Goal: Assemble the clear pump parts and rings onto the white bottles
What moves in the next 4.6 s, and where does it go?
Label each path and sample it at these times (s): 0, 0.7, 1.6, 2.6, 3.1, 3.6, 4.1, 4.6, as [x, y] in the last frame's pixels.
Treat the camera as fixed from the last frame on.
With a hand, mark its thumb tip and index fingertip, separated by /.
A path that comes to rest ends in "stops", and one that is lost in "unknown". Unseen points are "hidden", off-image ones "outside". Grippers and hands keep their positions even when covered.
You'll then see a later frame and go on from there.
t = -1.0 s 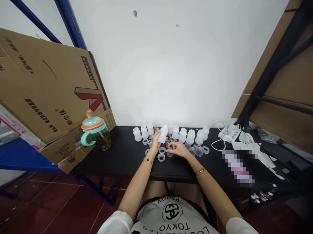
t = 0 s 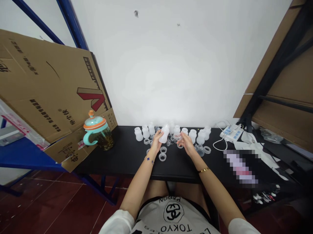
white baby bottle: [164, 134] [166, 135] [168, 136] [168, 137] [169, 138] [171, 140] stops
left hand: [164, 132]/[163, 130] [164, 132]/[166, 131] [167, 135]/[168, 131] [168, 135]/[168, 132] [169, 135]/[171, 134] [171, 137]/[173, 136] stops
right hand: [181, 132]/[179, 135] [185, 130]/[181, 132] [185, 131]/[181, 132] [182, 132]/[180, 132] [185, 131]/[183, 128] [191, 131]/[191, 130] [191, 131]/[191, 129] [185, 132]/[185, 130]

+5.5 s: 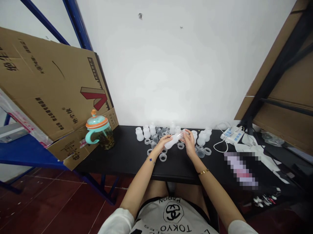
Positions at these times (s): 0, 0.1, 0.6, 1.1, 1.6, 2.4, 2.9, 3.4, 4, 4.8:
right hand: [184, 133]/[185, 130] [184, 133]/[185, 131] [184, 133]/[185, 130] [183, 133]/[184, 130] [184, 133]/[183, 130] [187, 132]/[183, 129] [182, 134]/[182, 129] [182, 134]/[182, 129] [181, 134]/[182, 129] [174, 140]/[180, 128]

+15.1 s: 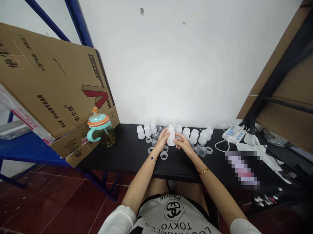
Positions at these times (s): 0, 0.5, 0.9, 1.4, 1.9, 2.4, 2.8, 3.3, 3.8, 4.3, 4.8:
white baby bottle: [171, 136] [173, 133] [168, 131] [128, 130] [133, 131] [131, 131] stops
clear dome cap: [171, 128] [173, 126] [169, 123] [126, 124] [133, 126] [131, 126] [129, 126] [128, 123] stops
left hand: [170, 132]/[170, 128] [174, 137]/[172, 129] [171, 136]/[166, 127] [132, 129]/[123, 126] [135, 133]/[129, 130] [134, 134]/[128, 131] [133, 136]/[126, 130] [172, 137]/[173, 133] [171, 144]/[173, 142] [172, 147]/[172, 144] [173, 147]/[172, 144]
right hand: [173, 140]/[174, 135] [173, 141]/[175, 134] [174, 140]/[175, 133] [174, 140]/[174, 135] [173, 140]/[173, 136] [173, 141]/[172, 137] [173, 141]/[172, 138] [173, 141]/[171, 140] [175, 146]/[171, 144] stops

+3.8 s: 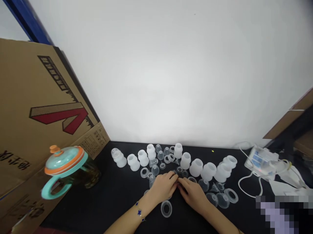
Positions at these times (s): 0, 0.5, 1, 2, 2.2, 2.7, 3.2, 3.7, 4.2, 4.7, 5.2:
clear screw ring: hidden hidden [180, 185] [181, 185] [181, 185] [181, 185] [180, 184] [181, 181] [182, 176] [182, 175] [181, 180]
clear silicone nipple: hidden hidden hidden hidden hidden hidden hidden [175, 182] [177, 175] [174, 176] [178, 180]
left hand: [175, 184]/[178, 178] [177, 188]/[176, 181] [178, 189]/[177, 183] [178, 191]/[175, 183] [178, 190]/[176, 181] [178, 192]/[176, 184] [179, 190]/[175, 182] [178, 185]/[175, 181] [175, 179]/[179, 172] [172, 177]/[176, 173] [176, 182]/[180, 177]
right hand: [180, 186]/[175, 181] [182, 187]/[177, 185] [182, 185]/[178, 184] [185, 183]/[181, 179] [188, 180]/[185, 176] [189, 183]/[184, 179] [186, 183]/[180, 178] [184, 182]/[179, 180] [185, 181]/[180, 179] [185, 177]/[183, 169] [184, 178]/[179, 171]

